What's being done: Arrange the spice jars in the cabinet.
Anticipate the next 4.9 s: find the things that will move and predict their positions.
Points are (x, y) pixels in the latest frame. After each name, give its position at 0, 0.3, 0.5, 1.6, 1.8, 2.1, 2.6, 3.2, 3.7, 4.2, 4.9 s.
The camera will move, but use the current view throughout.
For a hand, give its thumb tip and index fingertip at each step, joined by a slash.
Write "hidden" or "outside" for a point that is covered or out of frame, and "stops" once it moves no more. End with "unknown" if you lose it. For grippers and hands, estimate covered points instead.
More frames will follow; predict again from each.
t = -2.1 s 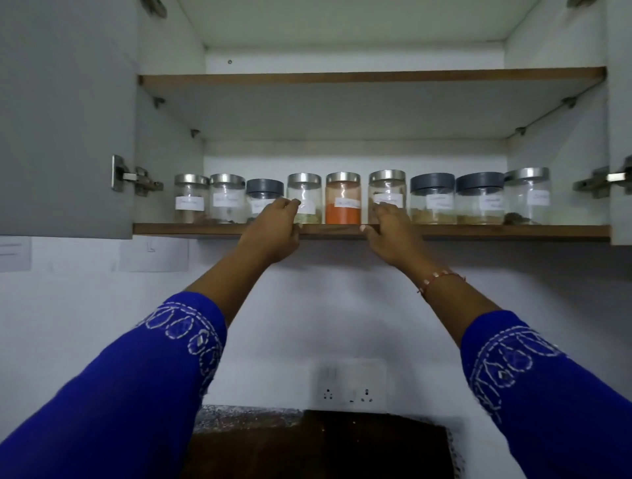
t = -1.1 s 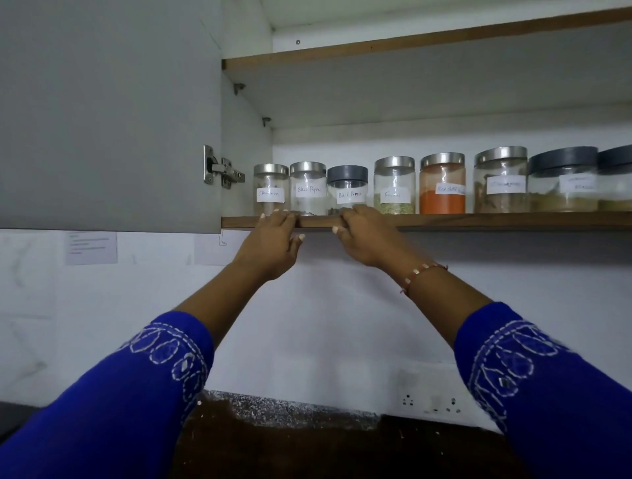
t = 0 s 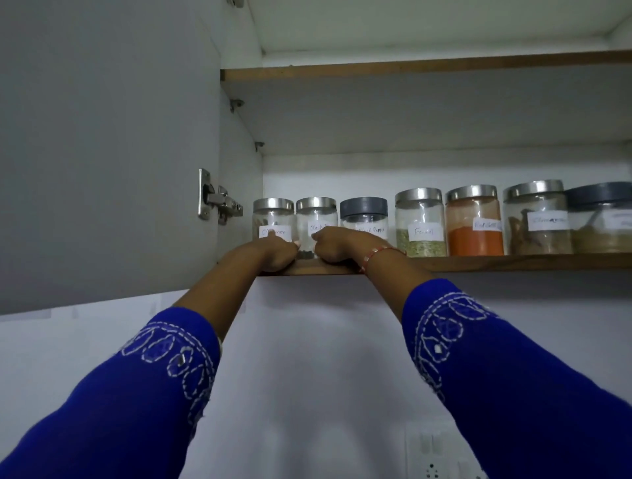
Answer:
grey-lidded black pepper jar: (364, 223) (364, 223) (364, 223) (364, 223) (364, 223) (364, 223) (367, 227) (359, 231) (353, 233) stops
steel-lidded green fennel jar: (420, 222) (420, 222) (420, 222) (420, 222) (420, 222) (420, 222) (419, 223) (405, 228) (395, 231) (388, 233) (392, 229)
left hand: (296, 243)/(283, 240) (282, 255)/(280, 264) (283, 255)/(280, 258) unknown
right hand: (314, 251)/(316, 240) (315, 251)/(312, 243) (311, 255)/(314, 253) unknown

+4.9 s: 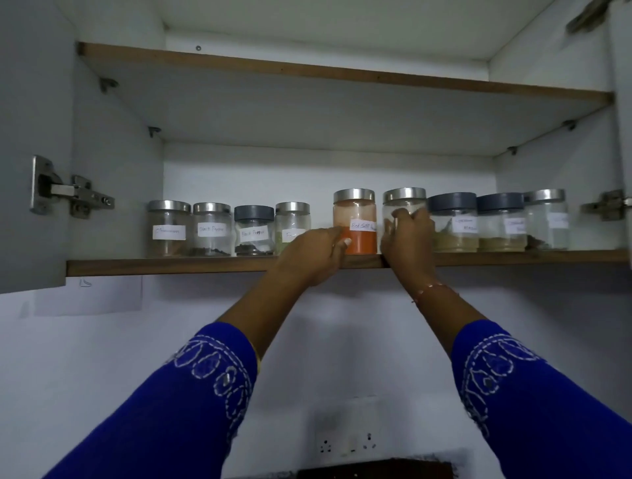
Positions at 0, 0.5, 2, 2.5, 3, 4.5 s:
red chilli powder jar: (354, 221) (353, 220) (343, 223) (338, 225) stops
steel-lidded cinnamon stick jar: (405, 218) (404, 217) (385, 223) (359, 226) (344, 227) (368, 228)
grey-lidded garam masala jar: (454, 222) (454, 222) (454, 222) (454, 222) (454, 222) (434, 224)
grey-lidded coriander powder jar: (502, 222) (502, 222) (502, 222) (502, 222) (502, 222) (466, 226)
left hand: (347, 234)/(343, 232) (349, 232)/(340, 222) (380, 248)/(369, 250) unknown
right hand: (387, 227)/(396, 213) (396, 229)/(406, 212) (397, 245)/(388, 239) unknown

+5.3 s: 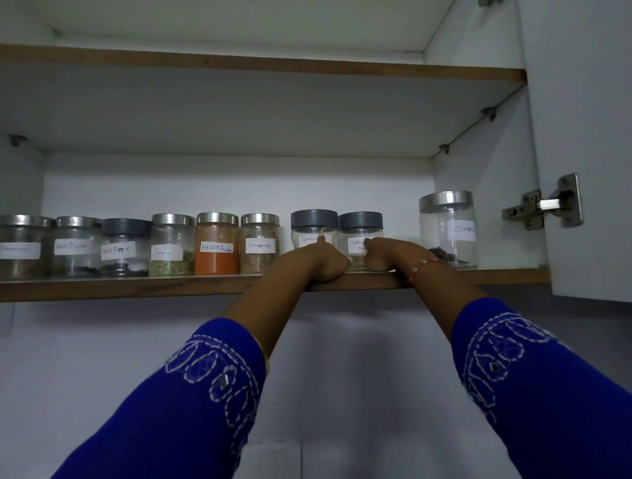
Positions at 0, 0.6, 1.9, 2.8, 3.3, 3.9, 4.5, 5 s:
steel-lidded cloves jar: (448, 230) (448, 230) (447, 228) (430, 235) (407, 240) (400, 237) stops
left hand: (346, 259)/(329, 252) (330, 263)/(316, 255) (414, 266)/(419, 252) (439, 261)/(426, 258) (421, 260)/(415, 264) (408, 253)/(399, 255) (413, 305)/(392, 271) (323, 337)/(302, 270)
right hand: (367, 259)/(367, 252) (362, 271)/(365, 270) (475, 248)/(478, 243) (457, 250)/(444, 239) (432, 253)/(424, 248) (444, 239)/(435, 234) (483, 317)/(476, 271) (464, 335)/(458, 255)

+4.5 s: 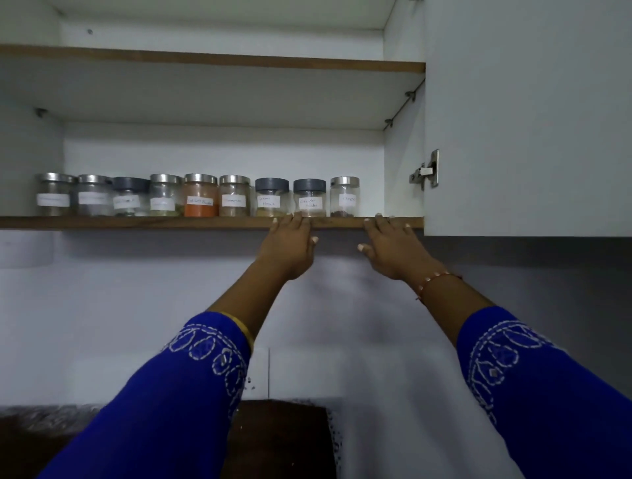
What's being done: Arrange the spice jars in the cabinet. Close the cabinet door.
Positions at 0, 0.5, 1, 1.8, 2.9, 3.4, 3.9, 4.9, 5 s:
wooden cabinet door with white inside: hidden outside outside outside outside outside outside (21, 99) (18, 103)
left hand: (312, 235)/(307, 215) (227, 235)/(225, 205) (3, 246)/(28, 200) outside unknown
right hand: (361, 245)/(367, 217) (308, 240)/(321, 200) (159, 252)/(194, 203) outside unknown

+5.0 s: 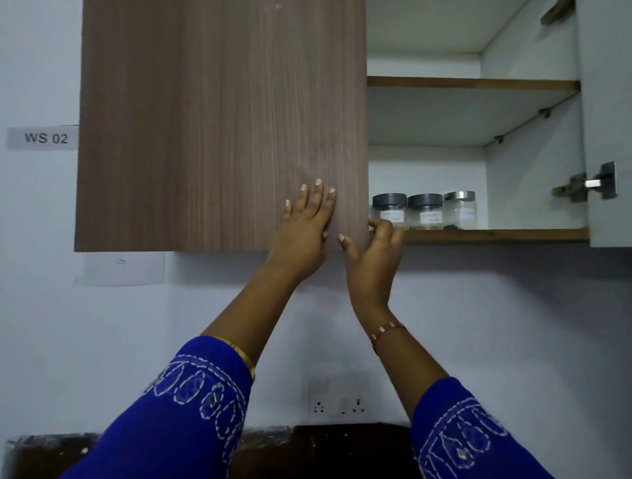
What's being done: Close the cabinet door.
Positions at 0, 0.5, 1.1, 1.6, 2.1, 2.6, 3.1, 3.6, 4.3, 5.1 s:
wooden cabinet door with white inside: (223, 123) (215, 148) (391, 145) stops
wooden cabinet door with white inside: (606, 122) (606, 122) (606, 122) (606, 122) (606, 122) outside outside outside (516, 95) (508, 129)
left hand: (323, 225)/(328, 181) (323, 234)/(328, 192) (375, 237)/(378, 199) outside outside unknown
right hand: (342, 234)/(366, 220) (349, 240)/(361, 229) (438, 225)/(451, 200) outside unknown

